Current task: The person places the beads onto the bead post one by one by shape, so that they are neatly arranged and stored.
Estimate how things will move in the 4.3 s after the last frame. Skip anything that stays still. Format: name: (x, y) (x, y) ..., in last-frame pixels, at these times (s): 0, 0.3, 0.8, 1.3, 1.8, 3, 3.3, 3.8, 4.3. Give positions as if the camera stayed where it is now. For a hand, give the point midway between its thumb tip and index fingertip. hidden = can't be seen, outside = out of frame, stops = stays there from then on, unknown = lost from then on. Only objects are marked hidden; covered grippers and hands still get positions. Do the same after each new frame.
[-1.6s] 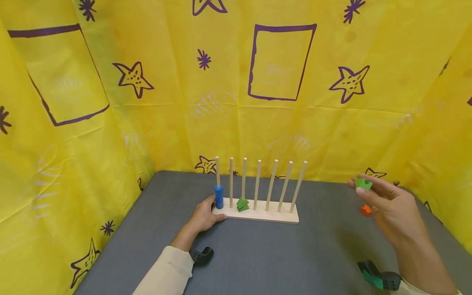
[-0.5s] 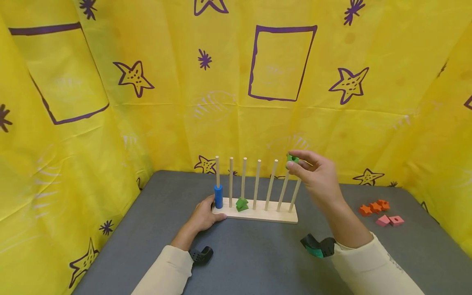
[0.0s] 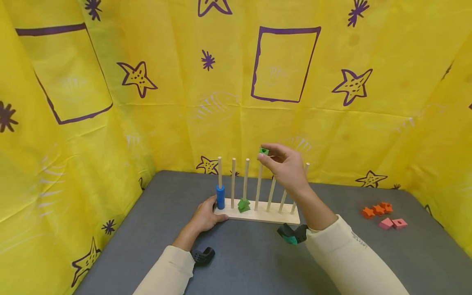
green wooden bead: (264, 152) (254, 151) (249, 156) (248, 161) (245, 170) (244, 195) stops
right hand: (257, 153) (247, 152) (241, 156) (240, 160) (243, 166) (241, 195) (242, 198) (254, 197) (283, 190)

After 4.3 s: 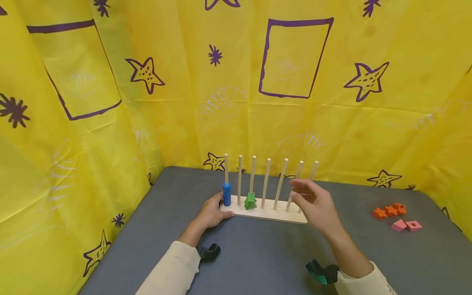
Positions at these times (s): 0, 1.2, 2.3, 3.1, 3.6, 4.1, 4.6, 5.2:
pink diamond-shaped bead: (399, 225) hidden hidden (402, 224) (397, 223) (404, 220) (404, 202) (401, 186)
right hand: (290, 189) (391, 194) (390, 214) (402, 223) (399, 221) (413, 218) (409, 197) (399, 185)

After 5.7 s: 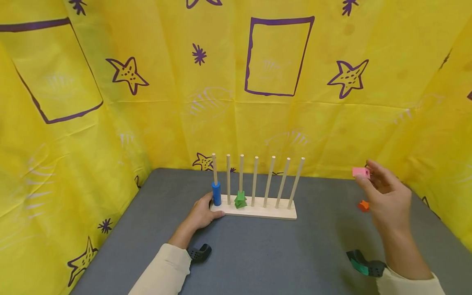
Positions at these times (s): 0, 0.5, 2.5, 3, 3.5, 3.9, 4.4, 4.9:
pink diamond-shaped bead: (361, 173) (326, 161) (271, 169) (268, 183) (266, 195) (265, 205) stops
right hand: (362, 170) (325, 160) (268, 165) (265, 182) (264, 194) (264, 198) (271, 191) (300, 182)

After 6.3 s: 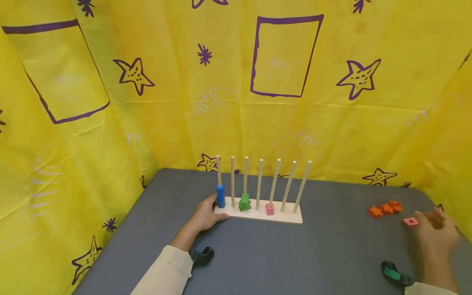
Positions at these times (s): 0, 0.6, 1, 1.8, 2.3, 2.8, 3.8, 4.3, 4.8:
pink diamond-shaped bead: (410, 222) (403, 223) (410, 219) (405, 193) (380, 179) (349, 169) (284, 156) (279, 157) (279, 160)
right hand: (430, 211) (406, 222) (414, 216) (397, 191) (374, 179) (342, 169) (278, 158) (273, 158) (277, 161)

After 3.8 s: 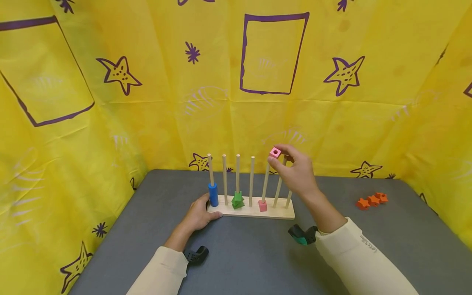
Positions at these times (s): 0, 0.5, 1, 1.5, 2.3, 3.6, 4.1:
pink diamond-shaped bead: (275, 152) (270, 154) (271, 157) (268, 171) (264, 190) (262, 201) (262, 201)
right hand: (269, 155) (264, 155) (268, 158) (264, 172) (261, 191) (263, 195) (282, 181)

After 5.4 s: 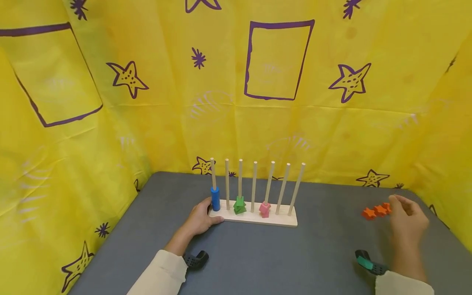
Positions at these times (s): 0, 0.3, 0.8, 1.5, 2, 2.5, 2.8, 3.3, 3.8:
orange star-shaped bead: (369, 213) (369, 213) (367, 212) (357, 210) (354, 209) (351, 197) (348, 186) (335, 177) (314, 162)
right hand: (391, 197) (382, 206) (373, 211) (362, 214) (355, 212) (351, 200) (348, 187) (336, 177) (312, 162)

